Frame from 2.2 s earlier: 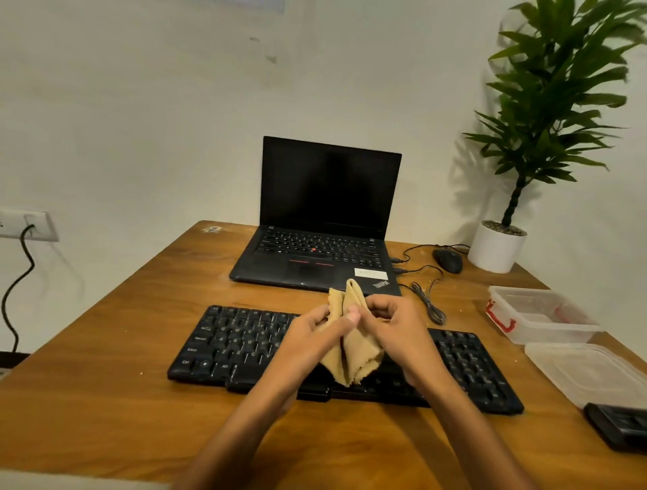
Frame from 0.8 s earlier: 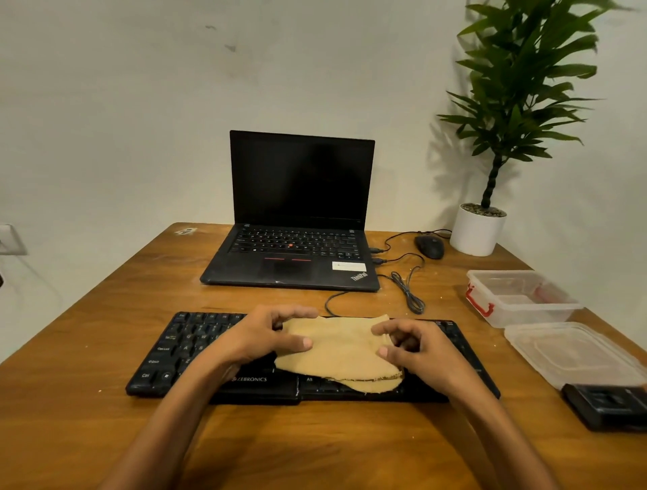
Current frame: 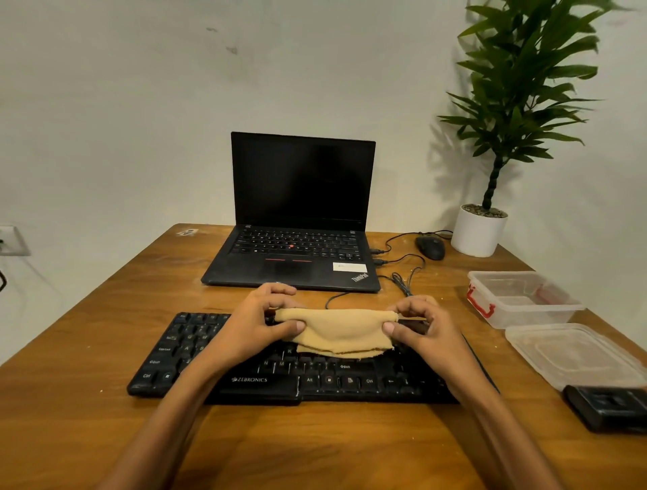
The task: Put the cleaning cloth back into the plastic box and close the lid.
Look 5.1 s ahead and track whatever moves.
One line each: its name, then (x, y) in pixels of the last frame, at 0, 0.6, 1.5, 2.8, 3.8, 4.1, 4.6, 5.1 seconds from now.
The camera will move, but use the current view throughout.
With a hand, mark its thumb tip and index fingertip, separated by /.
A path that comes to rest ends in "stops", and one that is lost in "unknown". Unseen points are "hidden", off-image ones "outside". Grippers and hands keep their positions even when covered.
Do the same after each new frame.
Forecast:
tan cleaning cloth: (339, 331) (333, 317) (537, 282) (522, 299) (544, 304) (544, 304) hidden hidden
small black rectangular device: (610, 408) (610, 408) (610, 408) (610, 408) (610, 408) (612, 407) (586, 300) (518, 292)
left hand: (304, 325)/(310, 316) (298, 303)/(301, 304) (510, 274)/(500, 255) (500, 283)/(488, 294) (632, 442)/(597, 374) (634, 434)/(601, 378) (603, 317)/(573, 277) (519, 299)/(514, 277)
right hand: (382, 322)/(384, 312) (380, 309)/(379, 301) (577, 283)/(579, 273) (549, 289)/(545, 290) (636, 378)/(624, 375) (634, 380)/(622, 375) (615, 280)/(601, 275) (529, 282)/(523, 275)

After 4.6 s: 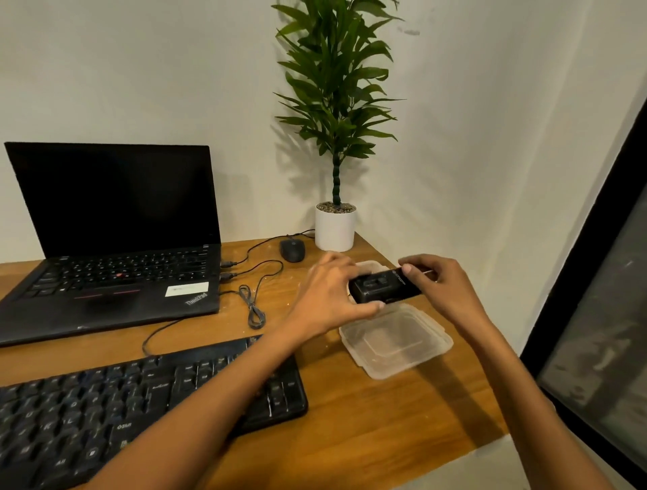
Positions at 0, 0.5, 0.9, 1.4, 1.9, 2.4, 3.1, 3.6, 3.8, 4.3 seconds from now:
small black rectangular device: (384, 287) (353, 283) stops
clear plastic lid: (395, 339) (395, 339) (395, 339) (395, 339) (396, 339) (381, 289) (352, 276) stops
left hand: (387, 303)/(374, 266) (351, 291)/(349, 270) (347, 284)/(346, 281) (351, 325)/(363, 308) (356, 347)/(362, 345) (339, 304)/(348, 292) (314, 280)/(318, 282) (317, 287)/(313, 291) (319, 286)/(317, 294) (325, 289)/(316, 295)
right hand: (403, 264)/(397, 260) (361, 273)/(358, 267) (360, 279)/(360, 274) (409, 293)/(407, 285) (421, 316)/(420, 313) (444, 255)/(424, 267) (387, 265)/(387, 269) (384, 270)/(388, 271) (382, 270)/(386, 274) (382, 266)/(383, 274)

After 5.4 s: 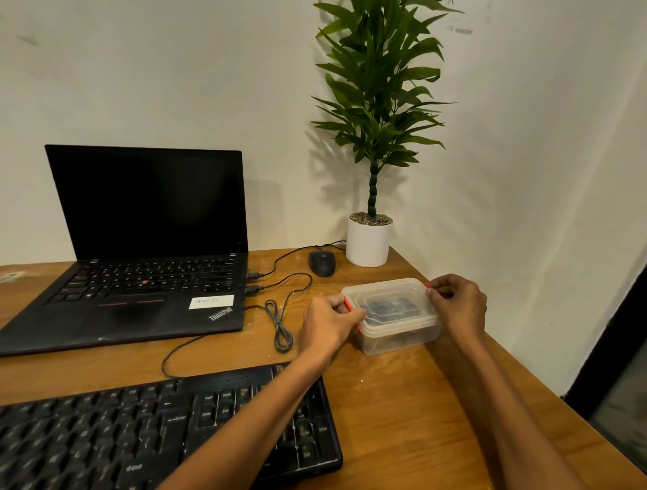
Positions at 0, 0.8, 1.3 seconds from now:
left hand: (363, 310)/(356, 319) (350, 308)/(345, 294) (264, 315)/(251, 279)
right hand: (429, 288)/(432, 284) (422, 288)/(422, 281) (333, 306)/(331, 295)

